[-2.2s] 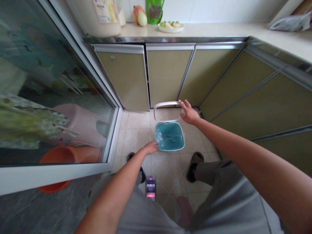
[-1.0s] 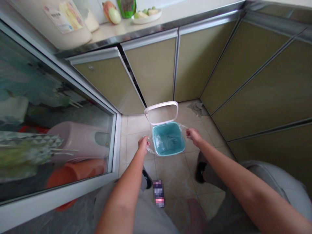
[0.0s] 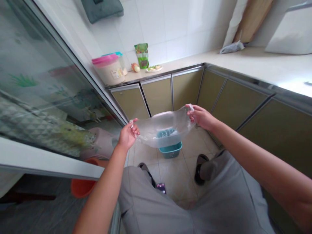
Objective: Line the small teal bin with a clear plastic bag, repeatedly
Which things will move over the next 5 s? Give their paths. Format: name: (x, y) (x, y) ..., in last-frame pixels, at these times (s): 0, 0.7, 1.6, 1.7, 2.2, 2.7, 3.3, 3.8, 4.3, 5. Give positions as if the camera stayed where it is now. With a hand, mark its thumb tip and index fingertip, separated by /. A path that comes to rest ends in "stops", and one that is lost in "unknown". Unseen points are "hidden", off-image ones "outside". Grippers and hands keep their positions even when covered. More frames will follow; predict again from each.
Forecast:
clear plastic bag: (163, 129) (182, 142) (177, 166) (176, 169) (174, 166) (171, 157) (169, 155) (165, 146) (164, 146) (167, 150)
left hand: (133, 123)/(137, 120) (141, 158)/(142, 160) (150, 152)/(148, 155) (152, 150)/(152, 151) (156, 151)/(155, 153) (156, 148)/(154, 150) (153, 147)/(152, 146) (152, 142)/(150, 139) (154, 144)/(153, 142) (155, 146)/(154, 145)
right hand: (189, 113)/(185, 107) (221, 143)/(224, 150) (206, 152)/(208, 155) (201, 150)/(200, 151) (192, 146)/(193, 147) (188, 142)/(189, 143) (188, 142)/(189, 143) (182, 125)/(183, 123) (171, 115)/(170, 115) (180, 149)/(179, 148)

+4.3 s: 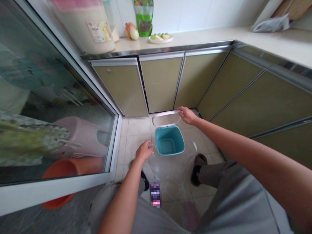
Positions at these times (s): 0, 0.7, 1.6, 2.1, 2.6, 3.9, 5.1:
small teal bin with hinged white rim: (169, 140) (170, 139) (178, 146) (178, 146) (178, 146) (171, 139) (170, 142)
clear plastic bag: (175, 164) (176, 168) (187, 184) (187, 184) (187, 184) (172, 165) (174, 164)
left hand: (153, 147)/(152, 143) (154, 149)/(153, 146) (170, 168)/(166, 171) (161, 135)/(153, 147) (116, 108)/(141, 127) (155, 148)/(153, 151) (152, 148)/(152, 150)
right hand: (179, 111)/(177, 110) (183, 152)/(181, 150) (190, 175)/(197, 182) (203, 129)/(207, 137) (235, 95)/(217, 117) (177, 154)/(177, 153) (173, 117)/(173, 117)

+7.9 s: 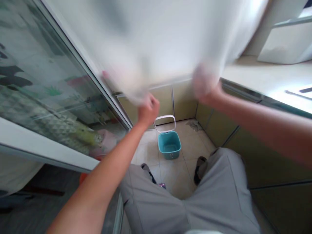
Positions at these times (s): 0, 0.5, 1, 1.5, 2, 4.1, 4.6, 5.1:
clear plastic bag: hidden (173, 156) (164, 136) (171, 129) (170, 135) (167, 135) (170, 144) (169, 142)

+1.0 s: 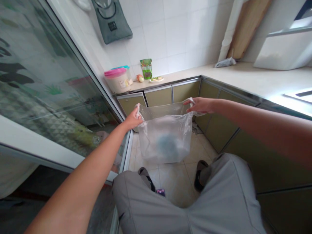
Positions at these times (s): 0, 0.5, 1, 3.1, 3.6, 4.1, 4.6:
clear plastic bag: (165, 135) (171, 129) (170, 134) (167, 135) (170, 145) (168, 143) (168, 141)
left hand: (144, 122)/(140, 105) (152, 131)/(148, 113) (153, 139)/(150, 123) (161, 139)/(158, 134) (159, 140)/(157, 136) (157, 141)/(157, 140) (159, 143)/(160, 142)
right hand: (187, 111)/(184, 105) (194, 117)/(193, 111) (191, 131)/(187, 123) unknown

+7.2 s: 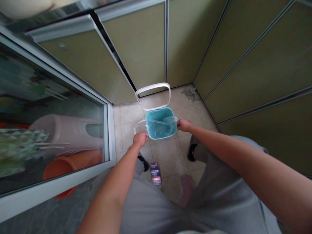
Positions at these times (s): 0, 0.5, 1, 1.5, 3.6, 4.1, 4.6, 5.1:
left hand: (147, 138)/(147, 138) (143, 127)/(141, 124) unknown
right hand: (179, 128)/(178, 128) (176, 118)/(178, 119) (176, 117)/(177, 117) (179, 119)/(178, 117) (172, 111)/(173, 113) stops

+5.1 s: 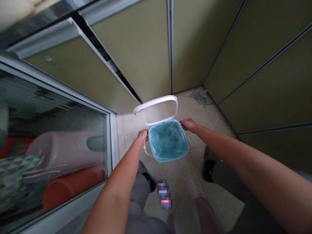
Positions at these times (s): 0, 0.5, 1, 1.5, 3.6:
left hand: (149, 130)/(149, 131) (141, 123)/(143, 123) (151, 143)/(150, 138) (154, 159)/(150, 140) (155, 156)/(149, 138)
right hand: (179, 122)/(180, 124) (181, 117)/(182, 116) (189, 129)/(183, 130) (183, 138)/(181, 137) (165, 135)/(165, 135)

